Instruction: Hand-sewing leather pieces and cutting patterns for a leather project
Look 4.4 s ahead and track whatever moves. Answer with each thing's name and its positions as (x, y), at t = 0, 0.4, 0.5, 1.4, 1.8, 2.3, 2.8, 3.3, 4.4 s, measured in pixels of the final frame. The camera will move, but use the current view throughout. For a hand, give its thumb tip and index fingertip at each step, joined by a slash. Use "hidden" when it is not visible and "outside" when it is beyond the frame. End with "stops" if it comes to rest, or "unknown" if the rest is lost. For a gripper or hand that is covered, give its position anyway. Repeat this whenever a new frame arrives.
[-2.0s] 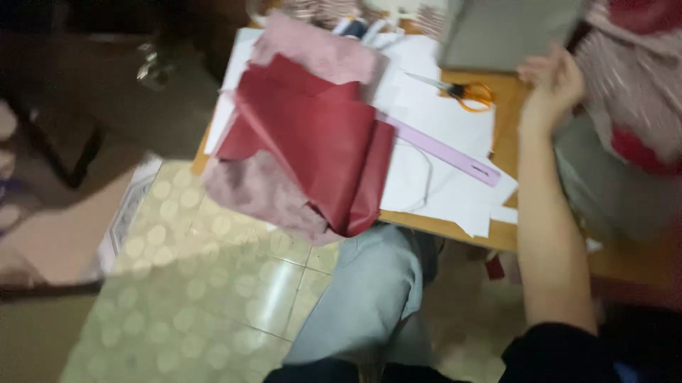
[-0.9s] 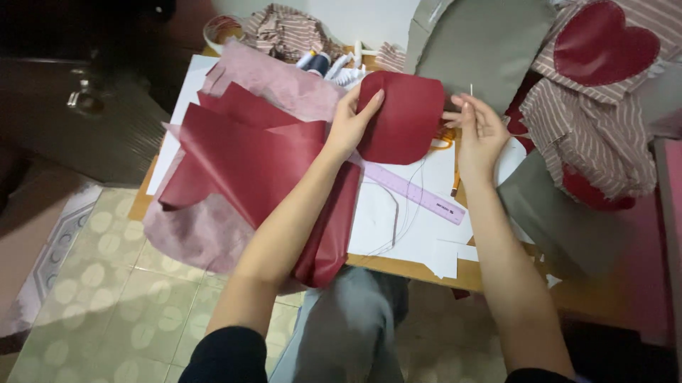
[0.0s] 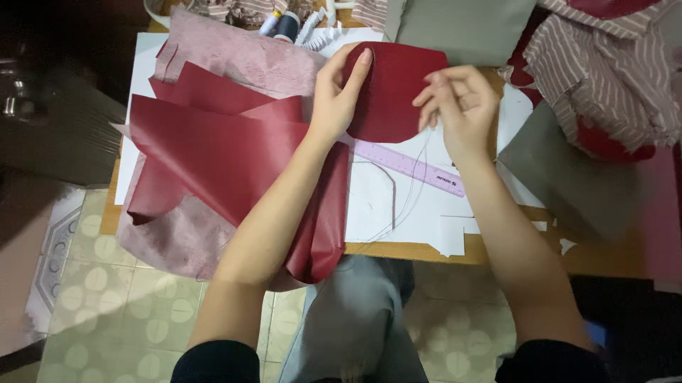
red leather piece with white paper backing: (394, 91) (399, 106) (395, 106) (394, 114) (393, 115) (394, 116) (392, 116) (422, 65) (392, 111)
sewing needle with thread: (433, 77) (415, 81) (411, 84) (406, 84) (406, 84) (408, 83) (408, 83) (400, 104) (408, 83)
left hand: (367, 54)/(376, 53) (384, 73)/(389, 64) (387, 77)/(389, 70) (391, 87)/(392, 79) (390, 88)/(389, 82) (389, 88)/(387, 83) (388, 90)/(387, 86) (381, 88)/(393, 88) (385, 86)/(388, 79)
right hand: (439, 75)/(432, 80) (418, 90)/(419, 115) (414, 93)/(416, 119) (412, 94)/(406, 119) (413, 94)/(406, 116) (414, 94)/(408, 121) (414, 94)/(406, 120) (404, 109)/(408, 119) (411, 92)/(411, 119)

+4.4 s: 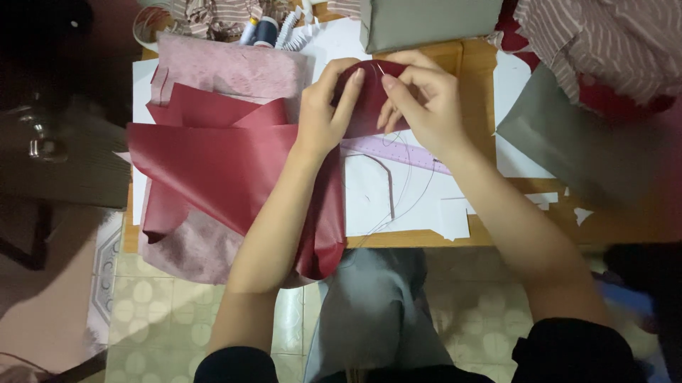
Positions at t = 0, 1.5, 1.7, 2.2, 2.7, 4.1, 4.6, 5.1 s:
red leather piece with white paper backing: (370, 101) (372, 108) (372, 108) (376, 111) (378, 43) (344, 2) (341, 6) (346, 0)
sewing needle with thread: (380, 70) (380, 69) (381, 69) (382, 72) (377, 80) (378, 78) (385, 78) (375, 87)
right hand: (385, 79)/(390, 106) (385, 78)/(377, 99) (386, 77)/(375, 96) (390, 73)/(377, 94) (383, 87)/(379, 91) (389, 82)/(386, 71) (395, 80)/(390, 52) (380, 86)/(379, 78)

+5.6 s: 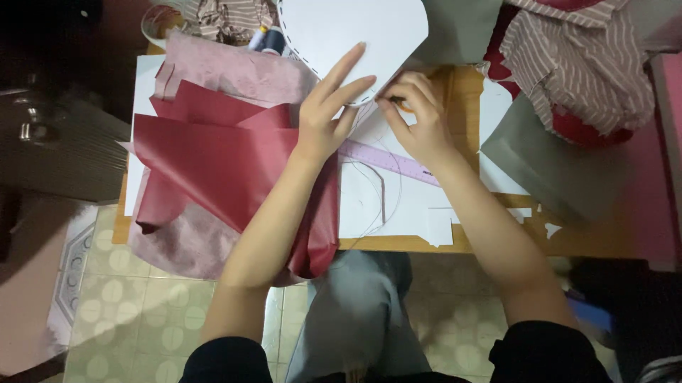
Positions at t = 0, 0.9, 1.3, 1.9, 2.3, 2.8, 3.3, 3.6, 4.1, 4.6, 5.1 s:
red leather piece with white paper backing: (350, 32) (356, 33) (357, 31) (363, 33) (364, 34) (354, 31) (362, 33) (366, 33) (368, 33) (369, 37) (371, 50)
sewing needle with thread: (376, 99) (380, 98) (377, 96) (379, 95) (380, 91) (393, 87) (387, 87) (390, 85) (392, 84) (396, 73) (397, 70)
left hand: (350, 94)/(373, 79) (354, 93)/(380, 84) (355, 94)/(374, 83) (360, 95)/(380, 84) (364, 94)/(382, 84) (360, 94)/(377, 81) (365, 93)/(384, 84) (366, 93)/(386, 85) (363, 93)/(386, 84) (370, 93)/(383, 89) (364, 93)/(382, 89)
right hand: (382, 98)/(384, 98) (387, 97)/(387, 100) (386, 96)/(385, 97) (388, 98)/(386, 100) (389, 96)/(387, 95) (400, 91)/(397, 83) (388, 92)/(390, 94) (392, 90)/(394, 94) (393, 87)/(396, 93) (393, 85)/(393, 88) (392, 83)/(392, 85)

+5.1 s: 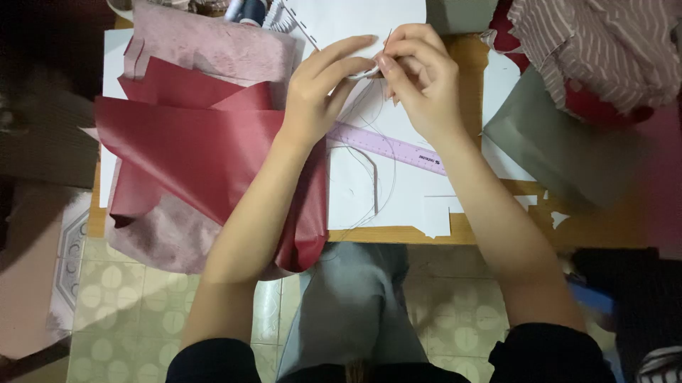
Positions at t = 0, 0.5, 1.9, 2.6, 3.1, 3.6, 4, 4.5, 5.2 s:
red leather piece with white paper backing: (357, 18) (356, 19) outside outside (368, 1) (369, 10) (365, 13) (367, 20) (380, 30)
sewing needle with thread: (387, 41) (387, 47) (386, 50) (381, 54) (386, 47) (377, 38) (370, 57) (376, 66) (412, 36)
left hand: (351, 70)/(370, 65) (356, 68)/(374, 66) (357, 72)/(377, 65) (369, 73)/(376, 73) (369, 71)/(373, 70) (359, 64)/(360, 62) (364, 71)/(363, 67) (366, 84)/(371, 78) (370, 89)/(379, 84)
right hand: (381, 57)/(382, 60) (380, 59)/(381, 61) (379, 60)/(382, 64) (379, 63)/(378, 64) (380, 56)/(378, 61) (376, 59)/(364, 55) (373, 62)/(371, 64) (373, 69)/(394, 90) (394, 49)/(411, 76)

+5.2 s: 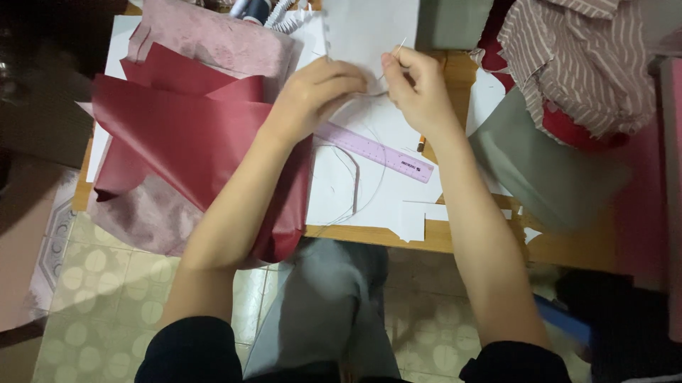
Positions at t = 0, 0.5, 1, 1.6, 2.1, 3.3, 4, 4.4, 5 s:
red leather piece with white paper backing: (370, 37) (349, 22) outside (503, 72) (414, 114) (328, 196) (354, 205) stops
sewing needle with thread: (401, 46) (412, 39) (421, 54) (521, 146) (440, 160) (372, 217) (378, 217) (382, 217) (384, 219)
left hand: (356, 92)/(366, 88) (353, 82)/(350, 75) (353, 66)/(367, 72) outside/(125, 335) outside outside/(127, 367) outside/(145, 381) outside/(186, 382) (261, 327)/(272, 316)
right hand: (383, 57)/(398, 84) (392, 45)/(372, 42) (409, 57)/(384, 32) (523, 145)/(498, 159) (433, 157)/(422, 158) (350, 225)/(339, 230) (367, 218)/(354, 223) (373, 215)/(366, 228) (369, 220)/(358, 228)

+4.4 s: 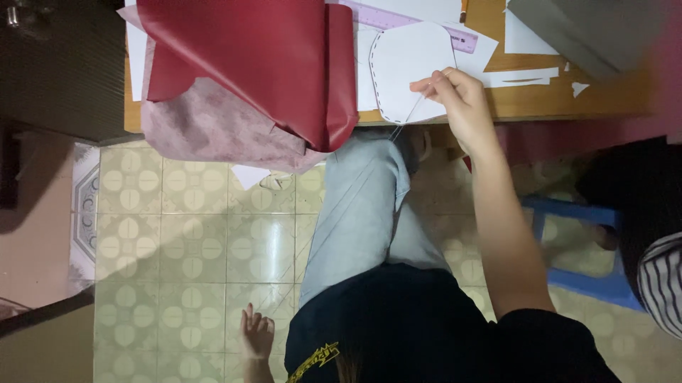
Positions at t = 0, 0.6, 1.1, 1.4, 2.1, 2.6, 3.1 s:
sewing needle with thread: (443, 74) (445, 77) (429, 82) (439, 80) (446, 117) (440, 133) (432, 157)
left hand: (243, 306)/(251, 299) (340, 194)/(350, 182) (380, 144)/(398, 118) (380, 144)/(399, 117) (387, 139)/(399, 117) (385, 137)/(399, 116) (382, 141)/(399, 116)
right hand: (435, 73)/(425, 93) (430, 80)/(417, 94) (423, 85)/(412, 98) (436, 81)/(418, 87) (448, 118)/(430, 136) (438, 133)/(419, 149) (435, 157)/(416, 160)

